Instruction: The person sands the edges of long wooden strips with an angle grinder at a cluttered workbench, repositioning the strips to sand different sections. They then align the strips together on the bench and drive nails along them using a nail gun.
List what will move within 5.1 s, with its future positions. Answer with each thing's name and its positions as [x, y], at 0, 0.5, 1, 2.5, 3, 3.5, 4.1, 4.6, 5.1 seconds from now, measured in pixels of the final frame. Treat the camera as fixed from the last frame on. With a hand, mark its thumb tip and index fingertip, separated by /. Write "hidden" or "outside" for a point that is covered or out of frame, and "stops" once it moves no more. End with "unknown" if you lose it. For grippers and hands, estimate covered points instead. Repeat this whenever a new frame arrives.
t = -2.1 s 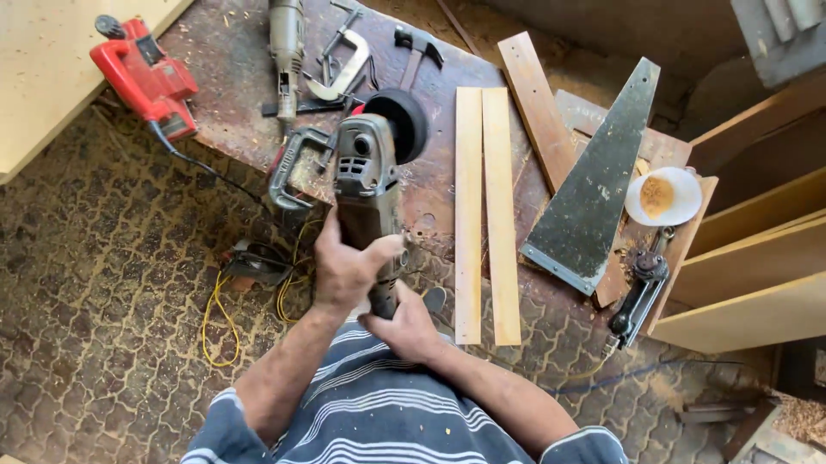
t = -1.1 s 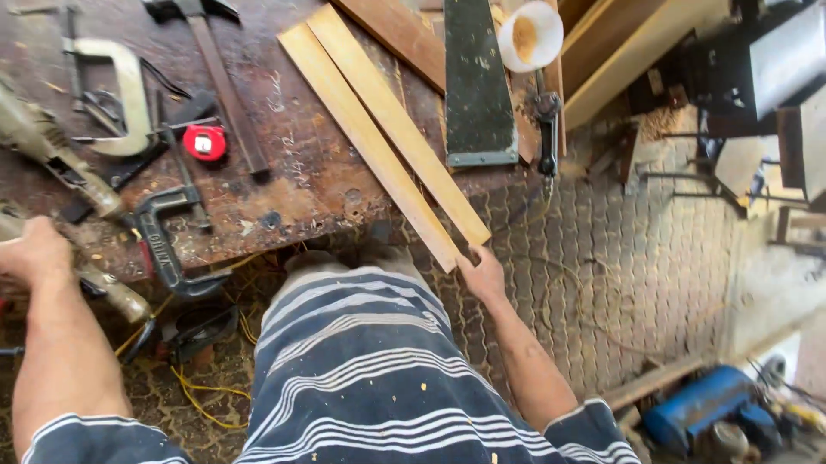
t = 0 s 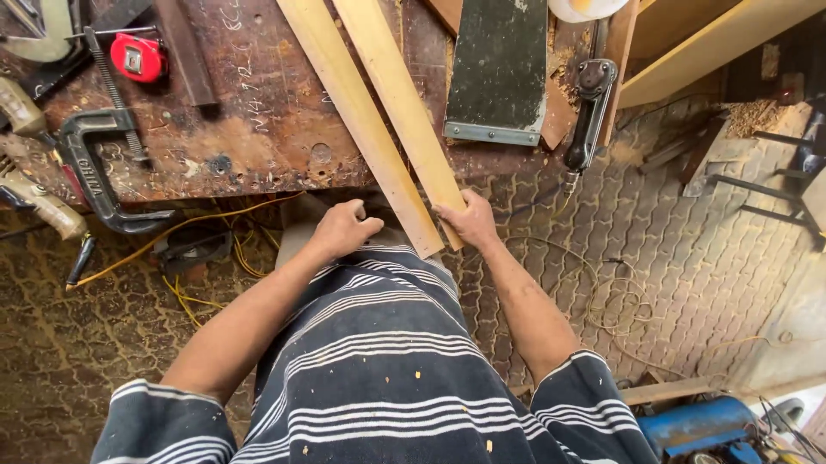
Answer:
light wooden strip: [400, 103] [299, 97] [338, 306] [334, 100] [342, 107] [355, 114] [340, 127] [362, 113] [398, 133]
light wooden strip: [355, 116] [355, 116] [355, 116] [358, 88] [360, 99] [366, 108] [359, 104] [359, 103] [376, 140]
left hand: [380, 225]/[361, 222] [364, 217]/[340, 193] [303, 320]/[291, 309] [353, 131]/[351, 125] [357, 132]/[354, 124] [358, 131]/[354, 124] [333, 151]/[340, 138] [359, 137]/[361, 130] [368, 138]/[370, 135]
right hand: [435, 208]/[449, 202] [433, 229]/[453, 214] [455, 206]/[457, 193] [416, 187]/[413, 164] [417, 185]/[417, 144] [414, 188]/[419, 146] [420, 186]/[416, 153] [423, 185]/[422, 163] [438, 231]/[438, 220]

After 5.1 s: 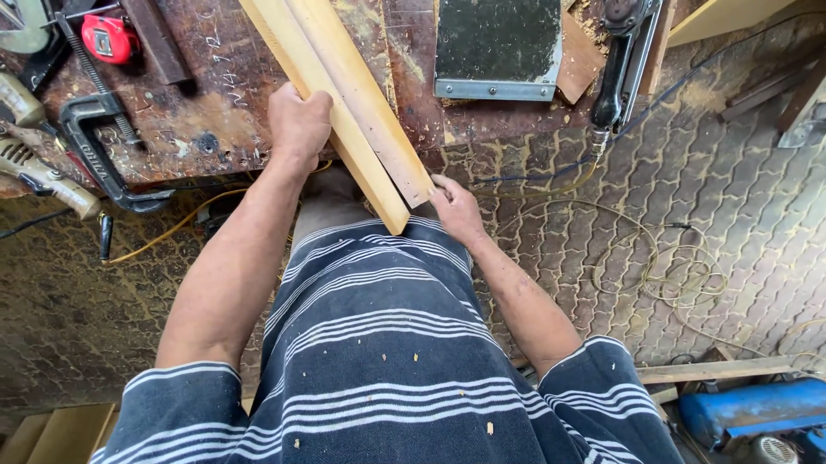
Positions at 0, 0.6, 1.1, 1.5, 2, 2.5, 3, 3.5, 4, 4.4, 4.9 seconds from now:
light wooden strip: [316, 93] [287, 39] [271, 31] [293, 9] [278, 1] outside [293, 3] [276, 7] [300, 29] [300, 54] [291, 107]
light wooden strip: [359, 90] [312, 33] [300, 20] [313, 4] outside outside outside outside [315, 14] [316, 40] [306, 89]
left hand: [323, 95]/[328, 89] [333, 83]/[326, 80] [317, 68]/[321, 79] [253, 66]/[269, 86] [264, 109]/[260, 120] [236, 119]/[232, 125] [233, 113]/[232, 117] [233, 125]/[237, 140] [311, 177]/[310, 187] [402, 146]/[406, 137] [383, 165]/[359, 176]
right hand: [433, 191]/[435, 177] [404, 212]/[419, 189] [402, 203]/[413, 201] [401, 199]/[416, 197] [406, 193]/[418, 188] [430, 175]/[440, 172] [423, 181]/[463, 150] [415, 175]/[451, 134] [423, 169]/[450, 125] [421, 190]/[429, 111] [383, 164]/[380, 118]

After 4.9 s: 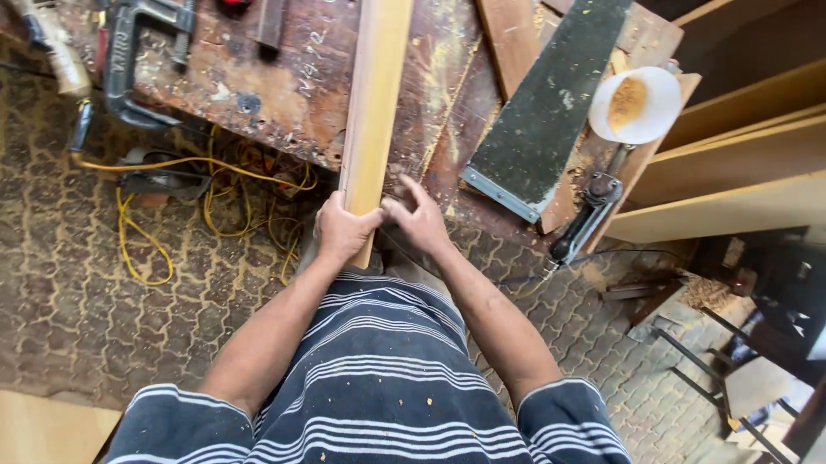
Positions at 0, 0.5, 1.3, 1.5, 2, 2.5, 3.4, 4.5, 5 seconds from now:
light wooden strip: [357, 116] [368, 109] [372, 124] [365, 122] [358, 126] [368, 129] [361, 123] [339, 136] [365, 129]
light wooden strip: [379, 116] [400, 126] [395, 133] [388, 131] [389, 133] [406, 136] [397, 123] [418, 135] [401, 128]
left hand: [387, 210]/[359, 200] [371, 215]/[377, 218] [366, 208]/[354, 213] [361, 207]/[353, 208] [360, 213]/[356, 205] [372, 219]/[361, 203] [364, 201]/[361, 196] [336, 191]/[346, 187] [360, 196]/[368, 196]
right hand: [384, 207]/[404, 175] [396, 162]/[408, 144] [380, 158]/[406, 126] [364, 158]/[409, 118] [378, 183]/[416, 144] [389, 205]/[416, 162] [371, 218]/[400, 182] [432, 211]/[403, 206] [377, 224]/[401, 199]

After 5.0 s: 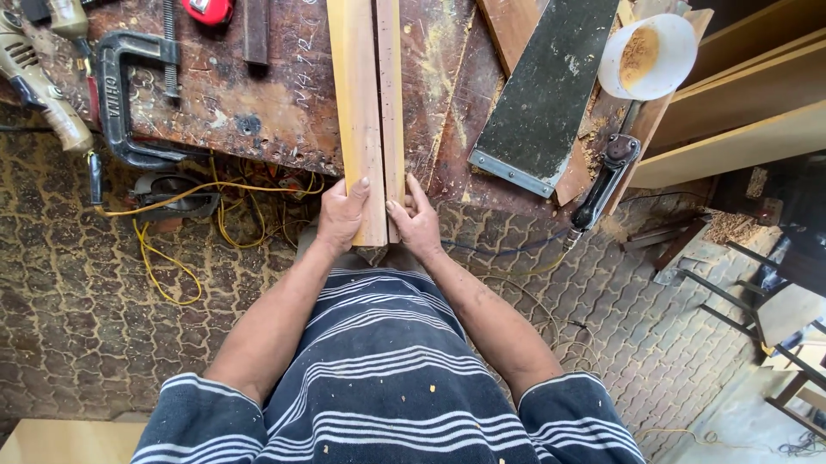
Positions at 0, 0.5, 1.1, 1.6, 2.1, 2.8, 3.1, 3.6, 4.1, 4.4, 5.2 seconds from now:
light wooden strip: [356, 110] [357, 121] [353, 110] [365, 111] [358, 82] [349, 88] [363, 64] [321, 106] stops
light wooden strip: [392, 103] [394, 115] [410, 113] [400, 114] [384, 77] [382, 83] [349, 96] stops
black pneumatic nail gun: [607, 180] [607, 180] [607, 180] [607, 180] [607, 180] [607, 180] [607, 180] [636, 162] [461, 225] [196, 242] [165, 110]
left hand: [366, 180]/[374, 179] [353, 182]/[379, 197] [371, 188]/[369, 193] [385, 191]/[381, 190] [403, 180]/[365, 160] [372, 181]/[344, 168] [366, 181]/[346, 174] [393, 254]/[383, 248] [473, 260]/[461, 255] [266, 232]/[276, 230] [217, 117]/[199, 124]
right hand: [388, 205]/[407, 176] [413, 185]/[401, 178] [418, 174]/[397, 194] [400, 170]/[362, 177] [381, 178]/[353, 185] [377, 177]/[370, 192] [482, 206]/[487, 198] [609, 191]/[626, 181] [470, 260]/[477, 221] [338, 333]/[309, 299] [512, 135]/[551, 113]

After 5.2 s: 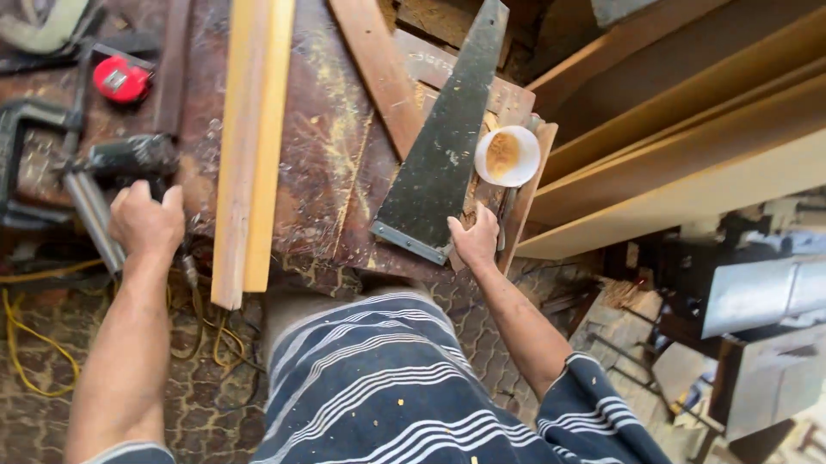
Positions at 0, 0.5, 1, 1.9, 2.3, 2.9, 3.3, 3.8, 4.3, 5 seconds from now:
light wooden strip: [237, 148] [237, 148] [237, 148] [237, 148] [237, 148] [237, 148] [237, 148] [155, 179] [177, 181] [216, 142]
light wooden strip: [268, 142] [268, 142] [268, 142] [268, 142] [268, 142] [268, 142] [268, 142] [268, 142] [268, 142] [251, 144]
black pneumatic nail gun: [129, 187] [114, 241] stops
dark tapered board with metal edge: [441, 148] [441, 148] [452, 165] [398, 146] [449, 160] [396, 176] stops
reddish-brown wooden plank: [387, 90] [387, 90] [387, 90] [563, 290] [486, 342] [512, 278] [478, 297] [427, 341] hidden hidden
left hand: [175, 192]/[152, 197] [392, 213]/[368, 209] [420, 217]/[407, 205] [377, 213]/[375, 203] [414, 232]/[389, 224] [370, 368]/[350, 359] [271, 352]/[240, 362] [198, 298]/[206, 301] [222, 279]/[211, 290] [283, 263]/[253, 256]
right hand: [450, 220]/[480, 204] [462, 251]/[480, 233] [439, 256]/[478, 226] [451, 405]/[491, 404] [451, 415]/[452, 413] [509, 343]/[524, 347] [472, 326]/[472, 327] [400, 316]/[401, 303] [266, 296]/[272, 292] [288, 279]/[267, 288]

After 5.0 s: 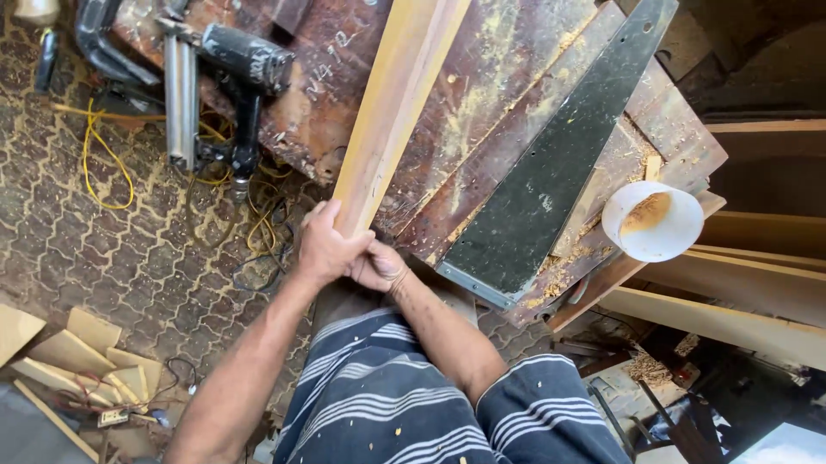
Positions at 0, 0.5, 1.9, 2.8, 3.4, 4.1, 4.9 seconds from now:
light wooden strip: [387, 103] [423, 111] [377, 113] [354, 187] outside [329, 160] [380, 180]
light wooden strip: [417, 103] [440, 106] [438, 105] [428, 148] [467, 136] [461, 121] [464, 134]
left hand: [372, 236]/[347, 207] [385, 233]/[356, 211] [360, 245]/[335, 225] [322, 240]/[329, 234] outside [302, 307]/[307, 162] [383, 209]/[385, 200]
right hand: [365, 236]/[340, 229] [357, 225]/[336, 221] [368, 268]/[385, 273] [363, 271]/[389, 270] [391, 264]/[397, 261] [388, 263]/[403, 261] [393, 266]/[432, 230]

